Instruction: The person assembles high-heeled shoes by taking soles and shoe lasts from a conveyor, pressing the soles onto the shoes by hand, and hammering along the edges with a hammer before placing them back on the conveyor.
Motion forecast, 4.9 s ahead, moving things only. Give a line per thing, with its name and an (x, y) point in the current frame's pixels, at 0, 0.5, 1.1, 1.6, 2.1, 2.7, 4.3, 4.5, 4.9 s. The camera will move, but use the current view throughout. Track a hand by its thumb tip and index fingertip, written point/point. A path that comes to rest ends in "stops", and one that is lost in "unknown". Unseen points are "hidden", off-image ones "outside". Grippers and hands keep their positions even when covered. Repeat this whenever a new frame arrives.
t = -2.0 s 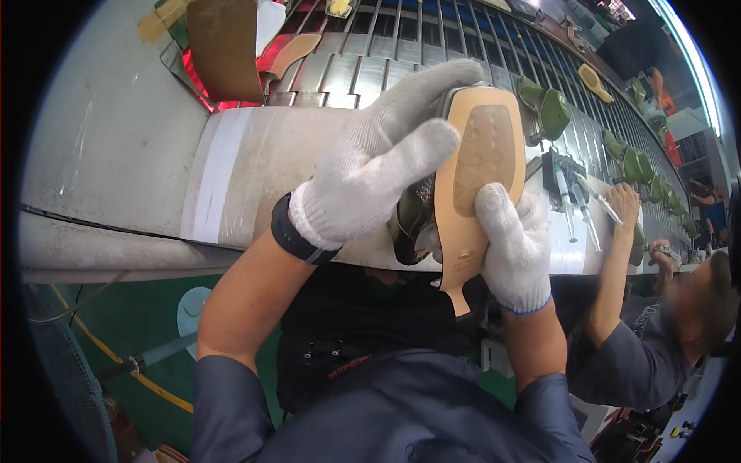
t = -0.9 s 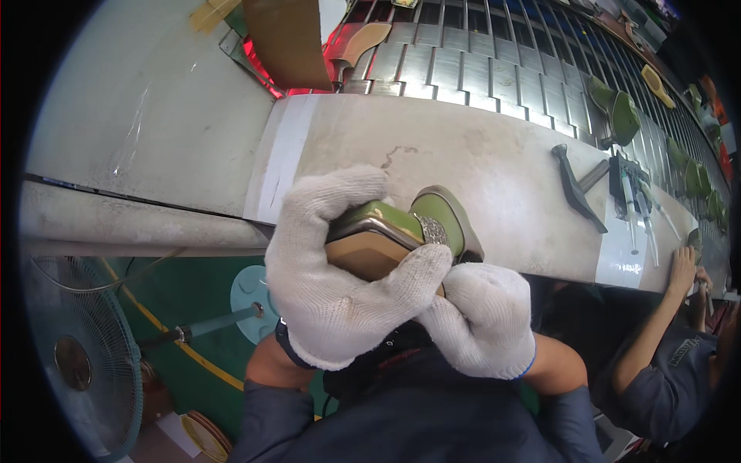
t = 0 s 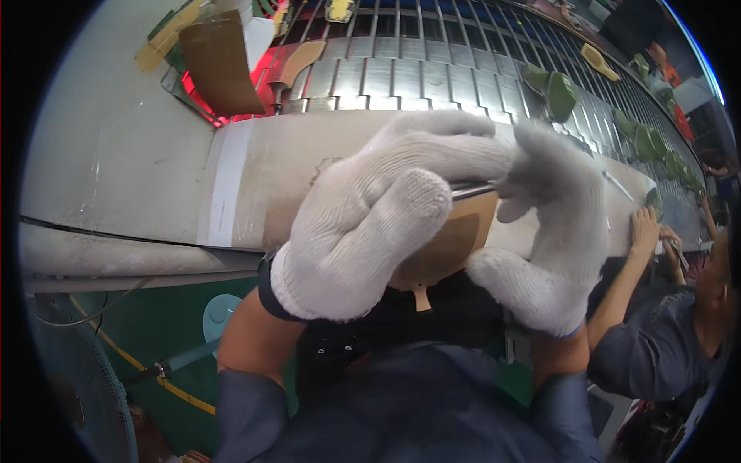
green shoe last with silver upper: (463, 190) (386, 216) (393, 226) (395, 220) (379, 226) (406, 221) (411, 223) (411, 225) (385, 174)
tan sole with heel: (446, 245) (413, 200) (418, 248) (417, 237) (405, 232) (439, 225) (445, 218) (445, 217) (395, 192)
left hand: (416, 158)/(467, 152) (327, 143)/(343, 133) (381, 112)/(429, 146) (380, 117)/(435, 151) (402, 124)/(417, 144) (429, 125)/(436, 120) (450, 151)/(458, 126) (458, 156)/(458, 124) (358, 206)/(329, 167)
right hand: (463, 244)/(498, 154) (473, 259)/(451, 241) (433, 230)/(423, 186) (427, 213)/(418, 171) (421, 173)/(428, 150) (436, 156)/(449, 149) (439, 210)/(448, 194) (433, 212)/(448, 197) (411, 202)/(428, 161)

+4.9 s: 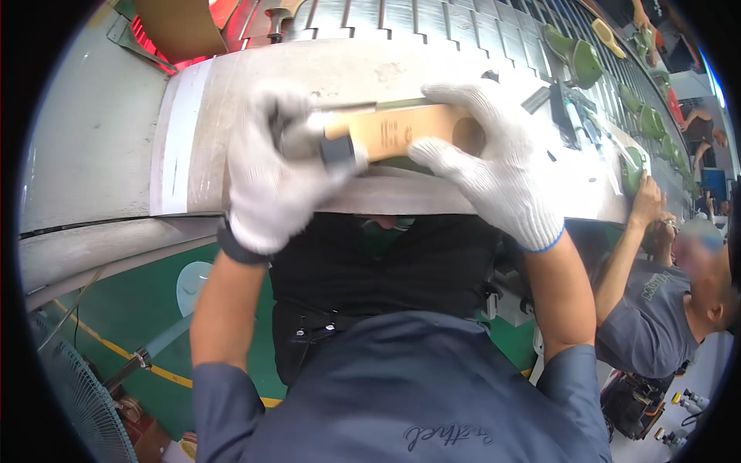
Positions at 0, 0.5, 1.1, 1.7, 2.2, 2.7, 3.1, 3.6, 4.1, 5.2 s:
green shoe last with silver upper: (388, 106) (387, 139) (381, 143) (379, 155) (400, 128) (418, 121) (420, 121) (445, 90) (435, 117) (420, 120)
tan sole with heel: (399, 130) (395, 175) (389, 181) (379, 220) (418, 160) (445, 128) (449, 123) (456, 105) (447, 127) (430, 140)
dark cobbler's hammer: (530, 104) (530, 104) (530, 104) (530, 104) (518, 113) (502, 151) (486, 178) (501, 177) (532, 133) (450, 249)
left hand: (349, 147)/(312, 98) (379, 207)/(358, 144) (387, 213)/(364, 152) (394, 210)/(379, 158) (405, 185)/(376, 106) (433, 148)/(431, 72) (425, 148)/(445, 69) (416, 147)/(451, 81) (415, 159)/(443, 79) (399, 180)/(419, 80)
right hand: (419, 143)/(442, 95) (415, 166)/(418, 112) (394, 203)/(404, 118) (409, 198)/(399, 133) (537, 111)/(518, 77) (534, 151)/(500, 122) (486, 155)/(479, 126) (487, 155)/(480, 126) (495, 102)/(472, 94) (394, 208)/(406, 167)

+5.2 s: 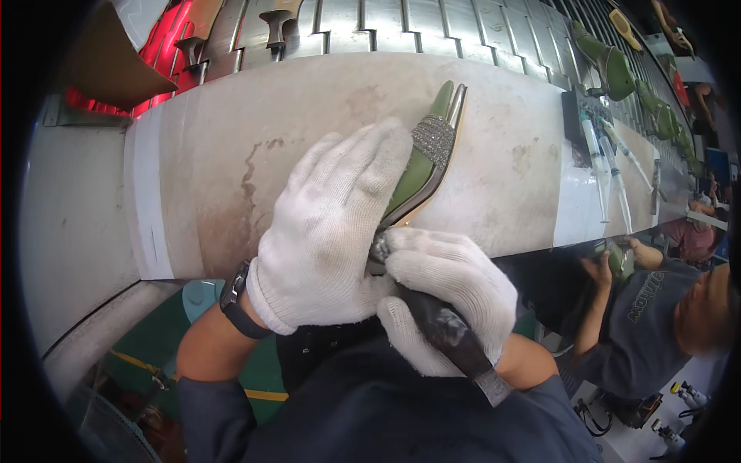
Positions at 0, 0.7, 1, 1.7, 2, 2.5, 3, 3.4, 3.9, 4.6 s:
green shoe last with silver upper: (411, 179) (391, 186) (397, 175) (383, 139) (435, 208) (498, 245) (328, 315) (327, 206) (332, 202) (346, 213)
tan sole with heel: (424, 206) (409, 214) (421, 195) (406, 155) (490, 245) (537, 217) (416, 268) (378, 206) (377, 194) (393, 205)
dark cobbler's hammer: (446, 324) (452, 313) (543, 240) (520, 109) (531, 168) (658, 422) (595, 458) (477, 312) (480, 342) (487, 209)
left hand: (390, 245)/(408, 130) (386, 252)/(388, 135) (396, 216)/(395, 103) (408, 178)/(379, 79) (502, 256)/(568, 36) (528, 253)/(609, 114) (507, 371)/(509, 379) (385, 258)/(362, 246) (391, 264)/(378, 259) (394, 268)/(391, 277)
right hand: (385, 289)/(395, 259) (398, 285)/(402, 249) (483, 226)/(484, 184) (495, 81)/(478, 75) (496, 133)/(468, 138) (561, 455)/(637, 332) (525, 457)/(548, 428) (441, 298)/(440, 269) (437, 360)/(438, 315) (445, 246)/(434, 207)

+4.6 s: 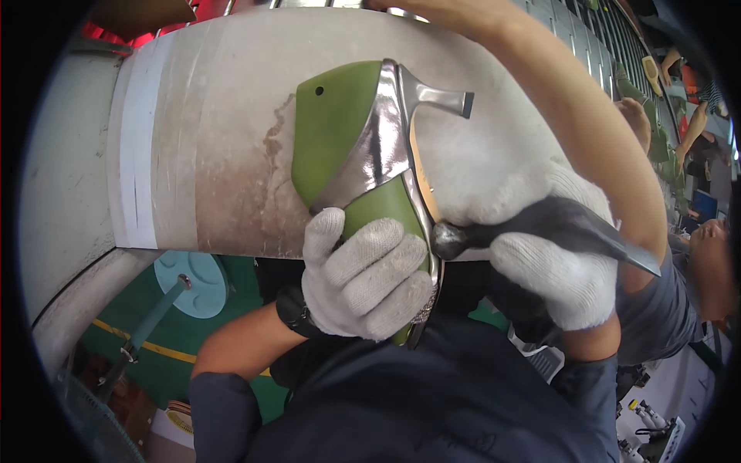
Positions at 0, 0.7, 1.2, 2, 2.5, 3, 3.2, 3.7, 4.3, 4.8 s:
green shoe last with silver upper: (370, 191) (380, 191) (379, 188) (370, 167) (365, 178) (380, 170) (391, 170) (396, 166) (321, 118) (601, 26)
tan sole with heel: (426, 191) (443, 204) (447, 214) (425, 167) (418, 175) (434, 169) (445, 169) (444, 169) (322, 178) (578, 62)
dark cobbler's hammer: (550, 226) (546, 127) (550, 127) (539, 250) (530, 287) (500, 360) (532, 348) (598, 207) (518, 152) (518, 152)
left hand: (413, 259)/(420, 273) (421, 278)/(425, 285) (420, 273)/(430, 277) (425, 254)/(428, 253) (407, 248)/(424, 256) (424, 254)/(443, 250) (432, 258)/(456, 247) (438, 258)/(452, 253) (124, 244)/(186, 133) (390, 189)/(394, 144)
right hand: (500, 255)/(484, 207) (472, 128)/(449, 110) (469, 150)/(456, 141) (494, 290)/(486, 247) (476, 337)/(479, 289) (442, 370)/(449, 358) (485, 381)/(504, 345) (607, 215)/(572, 178) (553, 189)/(501, 159) (620, 37)/(607, 27)

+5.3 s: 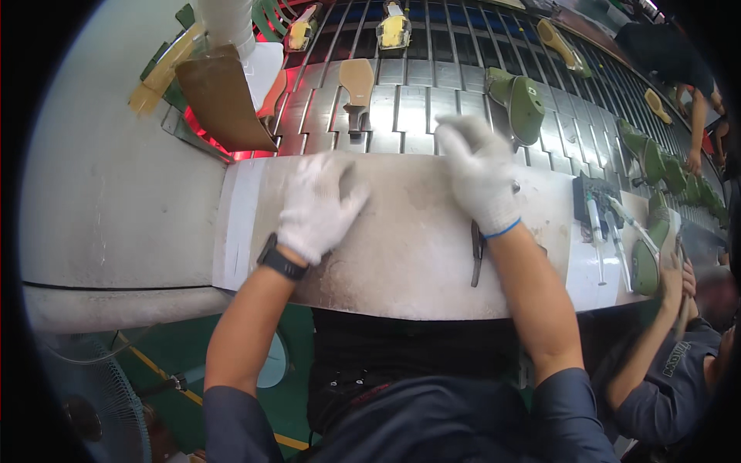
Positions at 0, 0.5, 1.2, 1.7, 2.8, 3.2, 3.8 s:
tan sole with heel: (357, 90) (398, 66) (468, 11) hidden hidden hidden hidden
tan sole with heel: (273, 96) (273, 96) (279, 97) (444, 120) (452, 114) (465, 113) (447, 189)
green shoe last with silver upper: (302, 30) (302, 30) (302, 30) (302, 30) (318, 33) (356, 43) (349, 206)
left hand: (360, 180)/(347, 159) (399, 100)/(381, 98) (297, 118)/(282, 111) (433, 169)/(424, 110) (322, 44)/(289, 39) (342, 68)/(301, 52) (302, 246)/(268, 217)
right hand: (440, 129)/(442, 120) (429, 150)/(429, 146) (426, 148)/(425, 145) (413, 154)/(417, 131) (432, 158)/(436, 145) (427, 142)/(436, 136) (418, 216)/(438, 191)

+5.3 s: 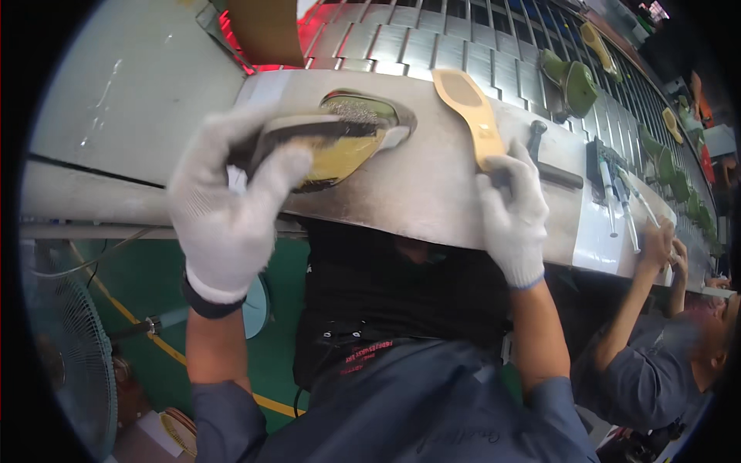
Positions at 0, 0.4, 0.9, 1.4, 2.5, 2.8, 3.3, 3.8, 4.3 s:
tan sole with heel: (478, 125) (477, 232) (485, 246) (465, 276) (435, 258) (436, 263) (474, 257) (518, 190) (514, 164)
green shoe last with silver upper: (330, 141) (337, 86) (366, 130) (479, 147) (302, 40) hidden (312, 150) (424, 173) (416, 161)
left hand: (298, 150)/(280, 104) (295, 30)/(303, 4) (338, 25)/(353, 17) (482, 143)/(486, 99) (465, 349)/(472, 123) (473, 359)/(474, 126) (472, 282)/(504, 108) outside/(509, 34) (468, 54)/(491, 20)
right hand: (487, 177)/(495, 155) (498, 276)/(478, 260) (473, 263)/(461, 252) (460, 295)/(424, 277) (436, 287)/(392, 275) (437, 291)/(394, 290) (488, 272)/(431, 243) (544, 165)/(471, 166) (539, 145)/(483, 145)

